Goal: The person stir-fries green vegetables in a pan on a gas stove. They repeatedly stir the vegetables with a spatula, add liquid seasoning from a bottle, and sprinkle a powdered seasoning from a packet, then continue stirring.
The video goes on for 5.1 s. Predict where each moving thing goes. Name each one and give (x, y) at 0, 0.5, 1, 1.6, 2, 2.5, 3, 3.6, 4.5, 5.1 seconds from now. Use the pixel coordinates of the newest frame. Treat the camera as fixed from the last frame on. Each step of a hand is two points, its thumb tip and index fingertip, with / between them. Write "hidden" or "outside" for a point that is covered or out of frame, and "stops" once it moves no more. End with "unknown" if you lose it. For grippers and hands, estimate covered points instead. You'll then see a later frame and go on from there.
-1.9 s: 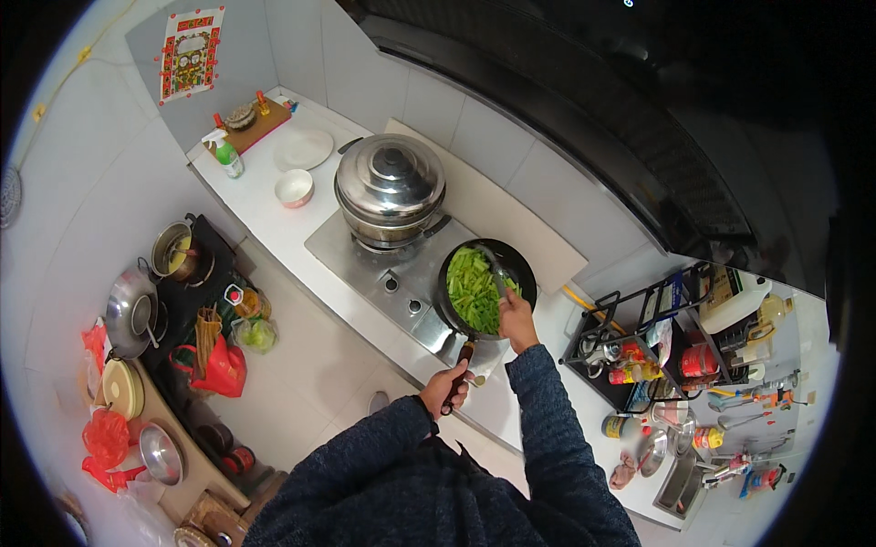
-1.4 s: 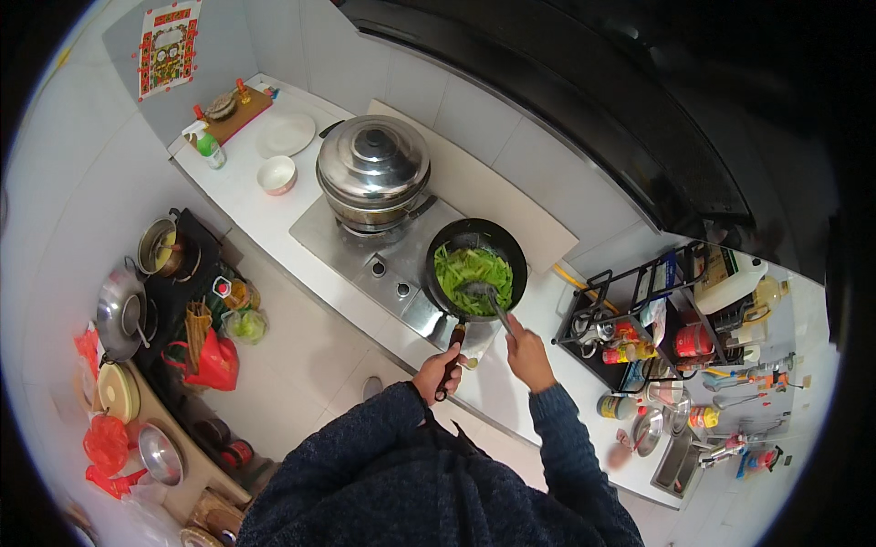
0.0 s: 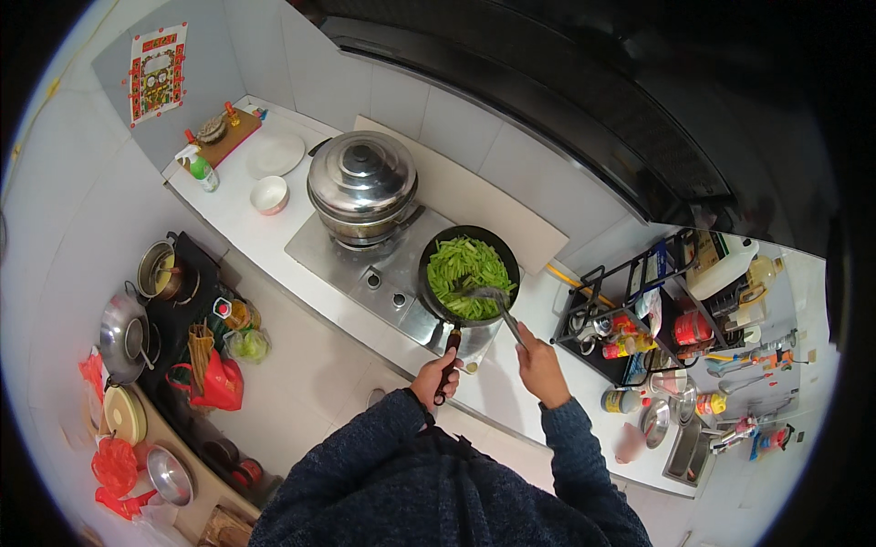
metal spatula: (498, 301) (509, 290) (525, 303) (539, 302) (524, 295) (488, 287) (502, 267) (523, 303) (539, 307) (489, 279)
sliced green vegetables: (467, 275) (465, 277) (476, 277) (484, 263) (468, 271) (468, 276) (467, 276) (469, 285) (473, 273) (466, 277)
left hand: (452, 349)/(460, 366) (453, 350)/(458, 364) (480, 358)/(469, 367) (477, 354)/(464, 363) (457, 356)/(450, 356) (443, 354)/(449, 365) (447, 357)/(457, 362) (470, 360)/(459, 365) (464, 355)/(453, 359) (446, 360)/(441, 359)
right hand: (518, 350)/(519, 324) (510, 334)/(517, 315) (526, 360)/(536, 339) (534, 362)/(547, 340) (520, 347)/(530, 326) (493, 329)/(502, 303) (504, 313)/(511, 292) (521, 364)/(532, 342) (530, 365)/(543, 345) (484, 327)/(497, 303)

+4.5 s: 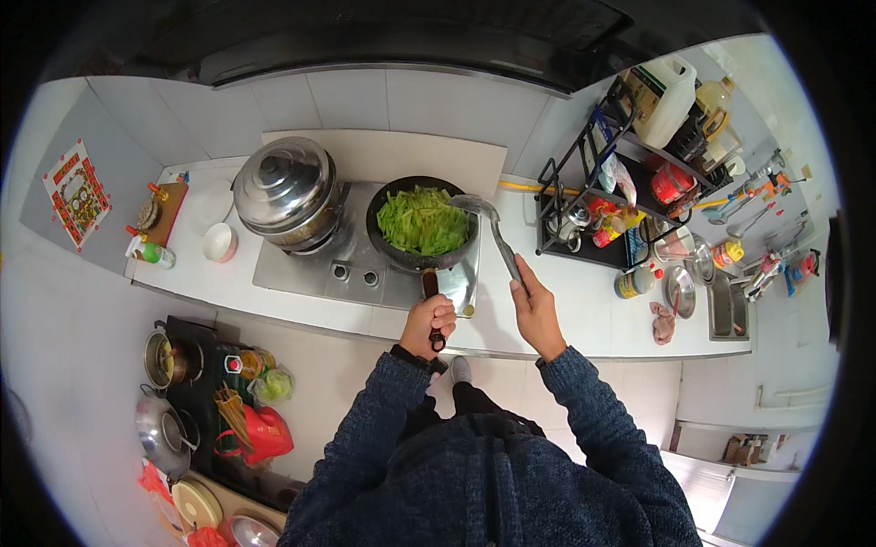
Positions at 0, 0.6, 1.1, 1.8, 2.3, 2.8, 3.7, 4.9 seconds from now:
metal spatula: (493, 223) (439, 219) (439, 248) stops
blue and white seasoning packet: (616, 176) (616, 176) (616, 176) (616, 176) (616, 176) (616, 176) (606, 166) (475, 177)
pink and white seasoning packet: hidden hidden hidden (607, 178) (607, 178) (638, 179) (661, 187) (661, 187)
left hand: (446, 302)/(436, 311) (435, 315)/(430, 316) (396, 321)/(410, 322) (361, 417)/(374, 422) (358, 415)/(379, 417) (368, 458)/(387, 458) (354, 449)/(374, 448) (384, 482)/(404, 474)
right hand: (514, 284)/(518, 259) (457, 267)/(459, 239) (475, 294)/(491, 270) (621, 302)/(612, 304) (625, 229)/(634, 216) (639, 192)/(640, 187) (607, 180)/(606, 168) (478, 181)/(479, 169)

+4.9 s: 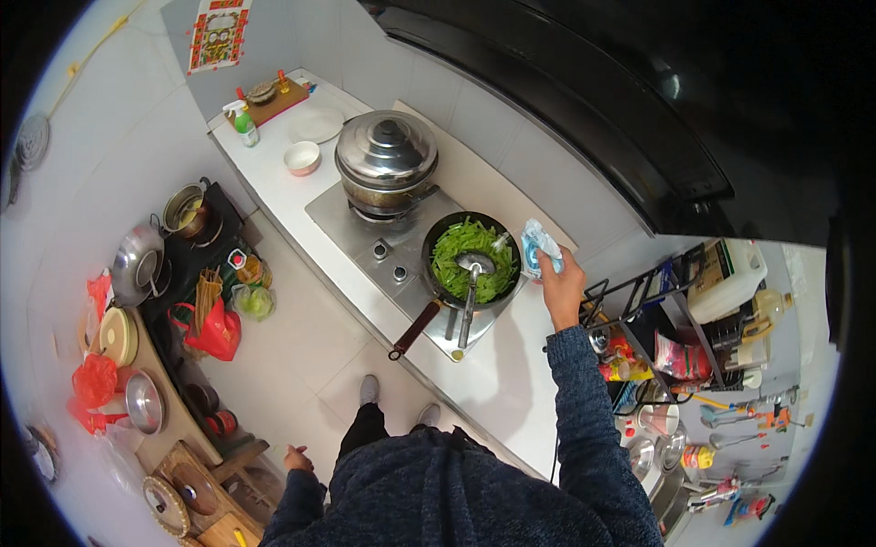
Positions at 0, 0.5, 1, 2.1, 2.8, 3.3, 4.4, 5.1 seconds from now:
metal spatula: (472, 286) (472, 286) (472, 286) (472, 286) (500, 280) (489, 283) (501, 278) (481, 275)
blue and white seasoning packet: (539, 249) (565, 258) (659, 334) (644, 319) stops
left hand: (284, 440)/(305, 447) (281, 430)/(302, 437) (275, 390)/(293, 400) (360, 322)/(371, 332) (308, 339)/(315, 344) (432, 321)/(442, 341) stops
right hand: (540, 254)/(547, 246) (572, 261)/(567, 249) (654, 337)/(660, 335) (454, 325)/(472, 312) (509, 318)/(496, 319) (494, 338)/(504, 317) (495, 323)/(511, 305) (494, 334)/(501, 311)

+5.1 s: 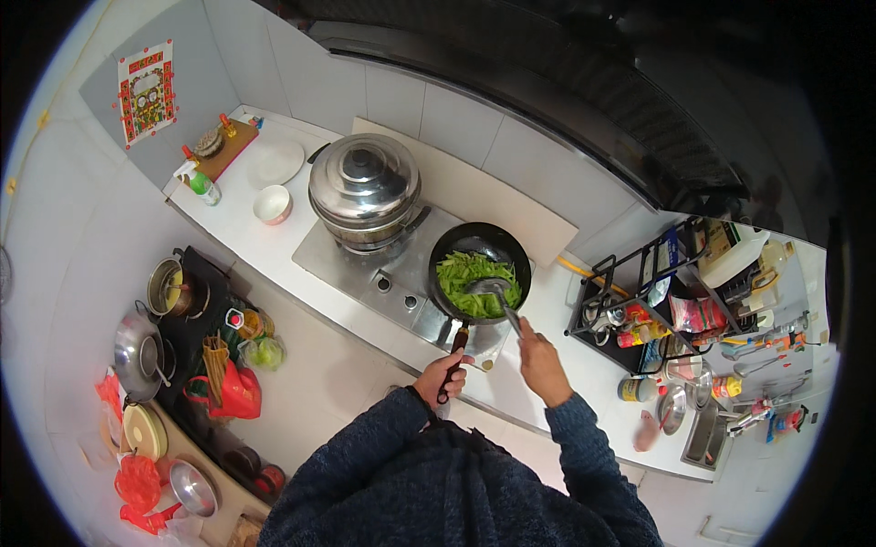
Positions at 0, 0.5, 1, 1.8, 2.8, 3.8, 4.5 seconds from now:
metal spatula: (500, 295) (467, 269) (501, 305) (499, 288) (545, 307) (510, 282) (497, 309)
left hand: (459, 350)/(472, 363) (457, 351)/(470, 363) (458, 351)/(471, 364) (457, 351)/(470, 363) (480, 376)/(466, 385) (462, 360)/(460, 361) (340, 392)/(347, 407)
right hand: (523, 345)/(524, 321) (484, 310)/(488, 287) (520, 341)/(522, 320) (514, 329)/(518, 309) (545, 375)/(553, 355) (507, 326)/(519, 305) (505, 375)/(526, 359)

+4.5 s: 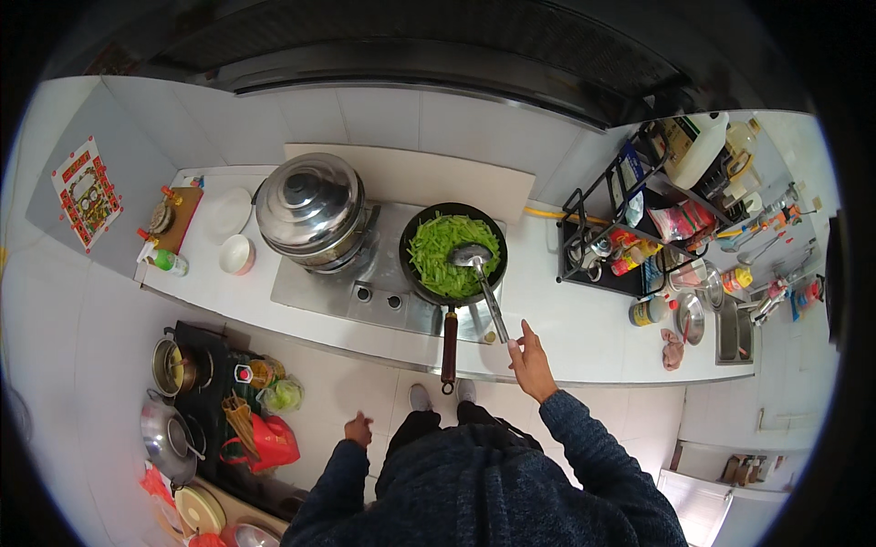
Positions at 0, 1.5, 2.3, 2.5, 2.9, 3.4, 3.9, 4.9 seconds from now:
left hand: (361, 409)/(373, 421) (364, 402)/(373, 415) (409, 398)/(418, 416) (441, 399)/(447, 412) (438, 433)/(449, 444) (450, 443)/(453, 453) (447, 464)/(442, 466) (500, 479)/(493, 481)
right hand: (508, 342)/(524, 320) (521, 358)/(526, 350) (567, 449)/(562, 457) (576, 440)/(577, 443) (592, 419)/(588, 427) (586, 432)/(585, 435) (600, 445)/(596, 443) (618, 417)/(619, 426)

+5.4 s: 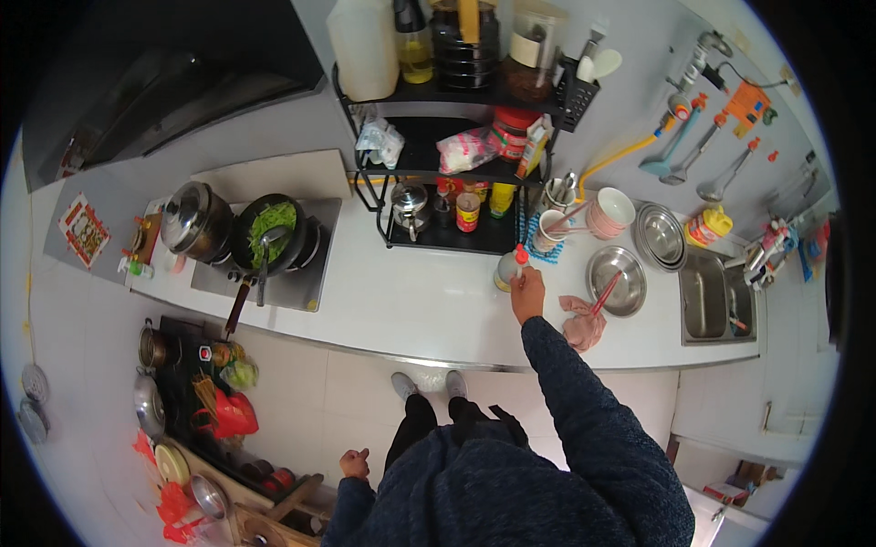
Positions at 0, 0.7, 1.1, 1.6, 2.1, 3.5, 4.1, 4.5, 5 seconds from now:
pink and white seasoning packet: (467, 149) (467, 149) (467, 149) (467, 149) (466, 148) (237, 220) stops
sauce bottle with red cap: (511, 268) (505, 227) stops
left hand: (367, 449)/(357, 457) (367, 461)/(360, 470) (364, 454)/(356, 463) (362, 449)/(356, 455) (359, 450)/(361, 457) (265, 414)/(270, 419) (273, 417)/(279, 422) stops
right hand: (510, 278)/(520, 272) (511, 227)/(518, 230) (514, 230)/(520, 232) (469, 247)/(477, 242) (489, 162)/(485, 172) (262, 224)/(276, 215) (272, 216)/(286, 208) stops

